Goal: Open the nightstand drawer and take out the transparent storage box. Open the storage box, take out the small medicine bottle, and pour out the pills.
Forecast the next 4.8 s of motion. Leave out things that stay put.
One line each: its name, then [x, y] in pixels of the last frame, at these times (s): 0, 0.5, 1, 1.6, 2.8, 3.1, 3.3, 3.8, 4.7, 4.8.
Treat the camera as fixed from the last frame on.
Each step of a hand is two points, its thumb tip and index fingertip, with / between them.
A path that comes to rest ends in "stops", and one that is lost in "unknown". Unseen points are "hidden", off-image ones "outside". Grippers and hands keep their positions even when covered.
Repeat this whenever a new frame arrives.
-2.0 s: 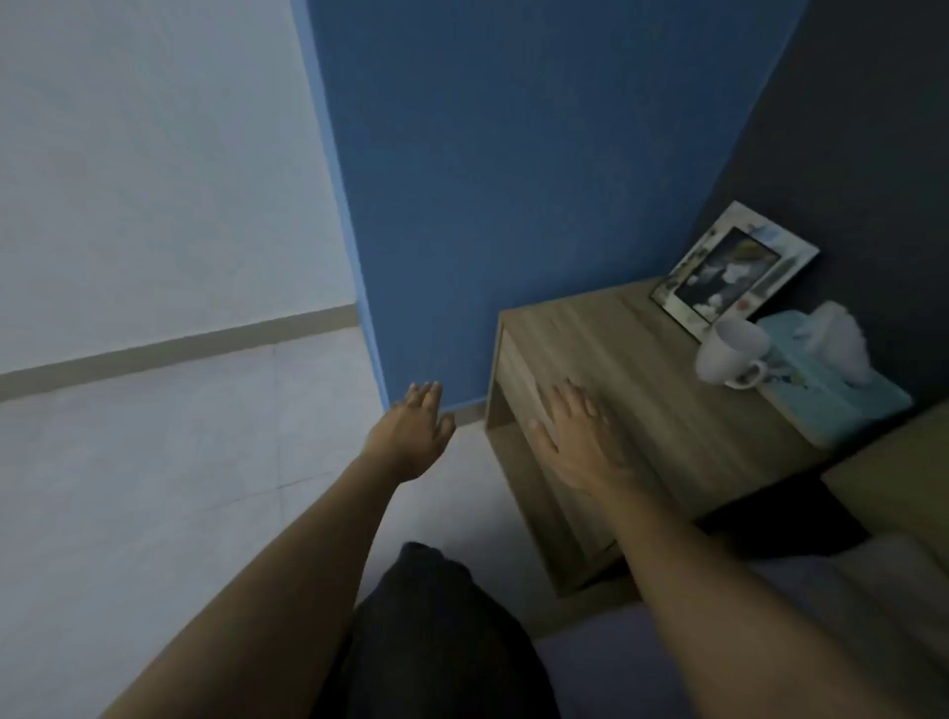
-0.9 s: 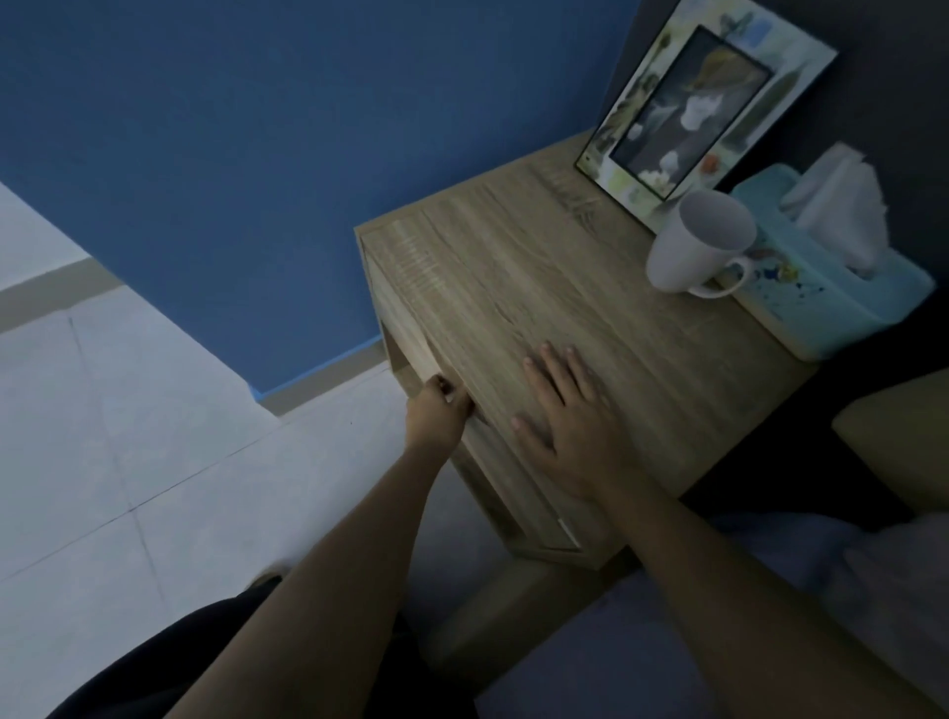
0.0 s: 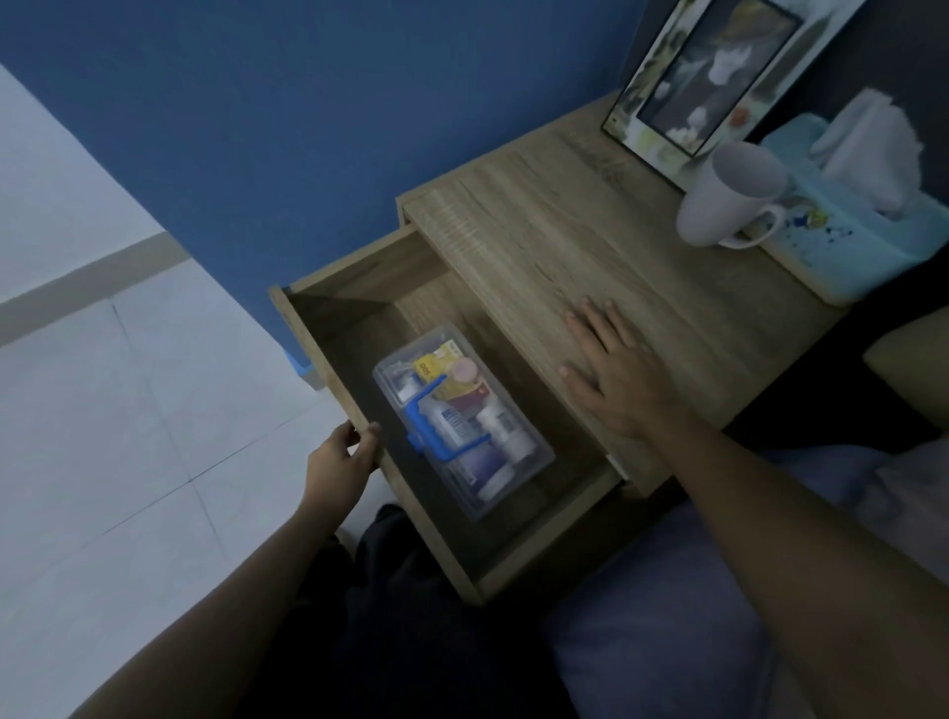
transparent storage box with blue handle: [463, 420] [463, 420] [450, 408] [455, 405] [543, 202] [547, 213] stops
round pink bottle cap: [464, 369] [464, 369] [464, 369] [458, 363] [539, 181] [544, 195] stops
left hand: [373, 420]/[370, 425] [398, 354]/[369, 308] [424, 364]/[400, 349] [416, 355]/[391, 355] [457, 183]/[442, 201] [470, 191]/[455, 202] [470, 182]/[444, 197] [546, 239]/[554, 273] [457, 276]/[433, 235] [452, 272]/[436, 228]
right hand: [566, 363]/[574, 309] [501, 398]/[531, 352] [435, 451]/[521, 406] [427, 446]/[529, 420] [571, 208]/[653, 172] [582, 216]/[639, 184] [581, 220]/[649, 180] [580, 236]/[608, 172] [574, 267]/[606, 173] [581, 259]/[607, 169]

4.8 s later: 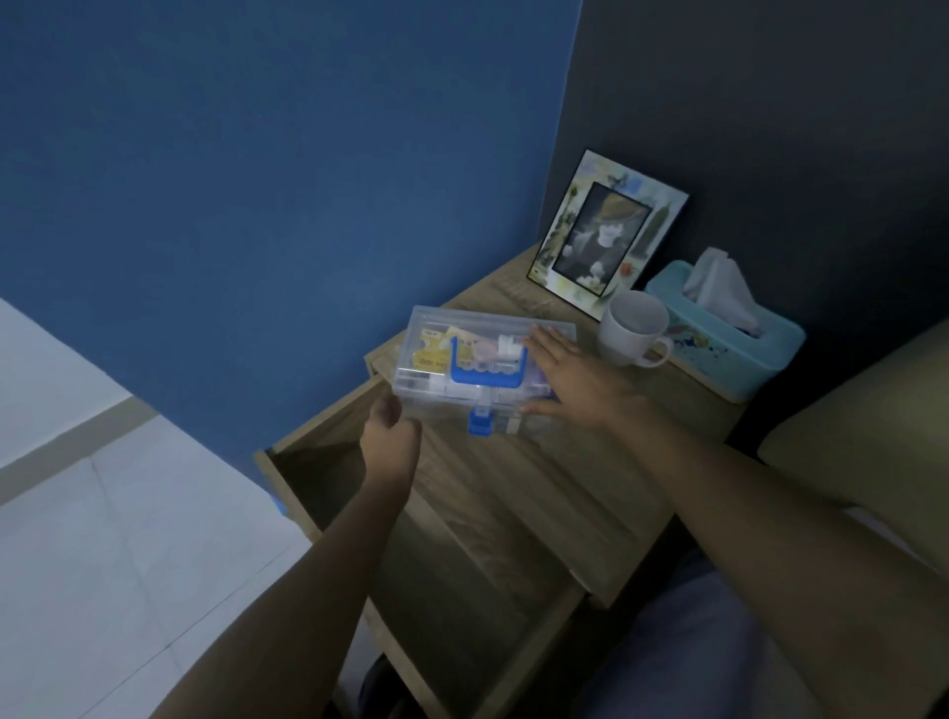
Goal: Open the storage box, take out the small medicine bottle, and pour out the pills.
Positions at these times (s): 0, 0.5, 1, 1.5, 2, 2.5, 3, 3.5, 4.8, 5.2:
small clear pill bottle: hidden hidden hidden hidden hidden hidden [470, 337] [547, 348] [647, 393] [652, 393]
round pink bottle cap: [483, 350] [483, 350] [483, 350] [483, 350] [483, 350] [471, 352] [471, 329] [547, 336] [643, 371] [652, 371]
left hand: [415, 428]/[398, 390] [415, 411]/[389, 361] [417, 395]/[409, 353] [414, 385]/[400, 339] [483, 354]/[482, 347] [464, 357]/[466, 357] [467, 336]/[464, 320] [545, 359]/[555, 328] [648, 384]/[632, 369] [659, 390]/[632, 372]
right hand: [518, 404]/[528, 331] [549, 269]/[553, 256] [531, 273]/[550, 226] [526, 332]/[542, 281] [522, 388]/[528, 341] [526, 384]/[529, 341] [521, 382]/[528, 327] [561, 387]/[569, 324] [637, 410]/[655, 345] [637, 412]/[662, 346]

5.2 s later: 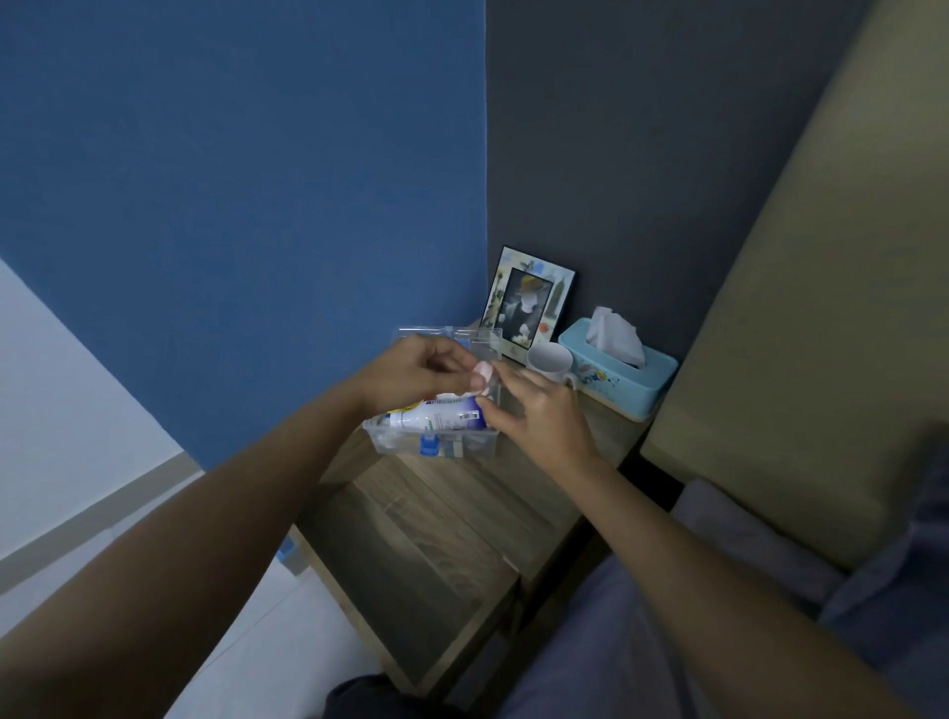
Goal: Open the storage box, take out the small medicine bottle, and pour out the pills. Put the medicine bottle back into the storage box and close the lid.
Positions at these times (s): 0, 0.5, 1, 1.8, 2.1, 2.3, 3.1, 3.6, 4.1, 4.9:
small clear pill bottle: [483, 384] [484, 386] [488, 386] [497, 384] [510, 405] [517, 441] [526, 490] stops
round pink bottle cap: [483, 372] [483, 374] [487, 374] [484, 378] [470, 369] [471, 428] [499, 487] stops
white mug: [550, 363] [550, 363] [550, 363] [550, 363] [550, 363] [550, 363] [550, 363] [550, 363] [547, 369] [552, 405]
left hand: [481, 380]/[479, 376] [479, 387]/[482, 373] [488, 387]/[482, 379] [498, 370]/[483, 377] [470, 361]/[474, 368] [473, 428]/[476, 420] [498, 494]/[491, 470] [483, 504]/[478, 470] [486, 506]/[482, 478] [483, 510]/[481, 478]
right hand: [483, 399]/[496, 360] [480, 399]/[490, 366] [479, 399]/[495, 372] [485, 401]/[502, 381] [493, 429]/[512, 404] [503, 466]/[519, 441] [521, 504]/[530, 487] [545, 468]/[565, 450] [567, 382]/[579, 381] [580, 424]/[579, 427]

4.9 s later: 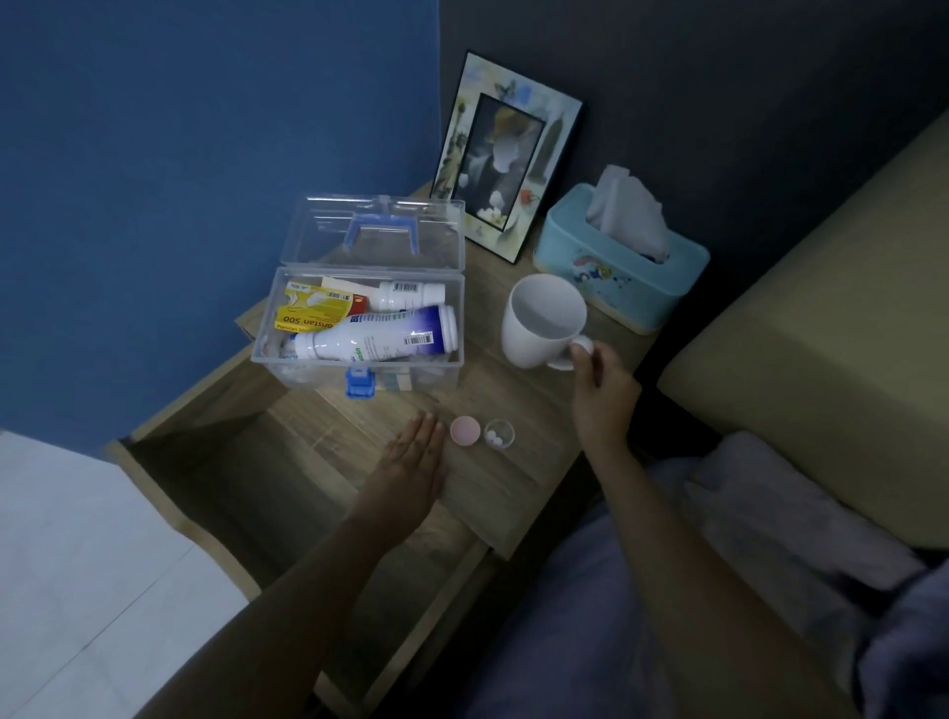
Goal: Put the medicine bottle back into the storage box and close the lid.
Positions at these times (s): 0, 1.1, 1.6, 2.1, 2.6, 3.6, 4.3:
white mug: [543, 322] [520, 359] stops
left hand: [443, 463]/[439, 418] [421, 413]/[412, 365] [295, 315]/[259, 293] [261, 310]/[277, 329] [225, 292]/[267, 313] [279, 308]/[299, 321] [274, 306]/[297, 316]
right hand: [581, 349]/[577, 351] [570, 357]/[592, 331] [471, 218]/[487, 221] [447, 195]/[452, 229] [481, 146]/[456, 197] [353, 404]/[364, 292] [354, 372]/[367, 299]

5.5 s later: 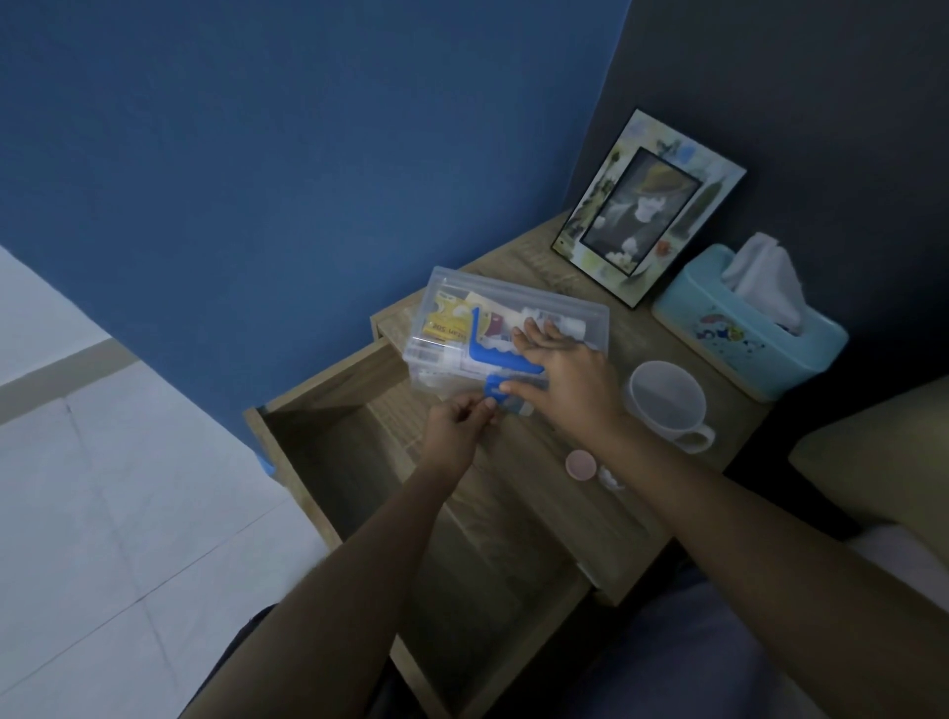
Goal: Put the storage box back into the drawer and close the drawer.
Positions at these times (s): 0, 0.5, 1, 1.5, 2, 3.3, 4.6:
wooden nightstand drawer: [430, 531] [430, 531] [430, 531] [430, 531] [430, 531] [430, 531] [437, 441]
transparent storage box with blue handle: [504, 338] [506, 339] [511, 341] [432, 352] [422, 497] [427, 511] hidden
left hand: [489, 402]/[501, 406] [397, 388]/[402, 396] [439, 308]/[434, 348] [337, 305]/[334, 344] [351, 433]/[336, 460] [363, 446]/[357, 448] [395, 370]/[408, 379]
right hand: [503, 379]/[515, 325] [511, 351]/[531, 312] [534, 307]/[581, 305] [473, 335]/[539, 321] [466, 525]/[544, 509] [439, 545]/[507, 525] [442, 493]/[498, 426]

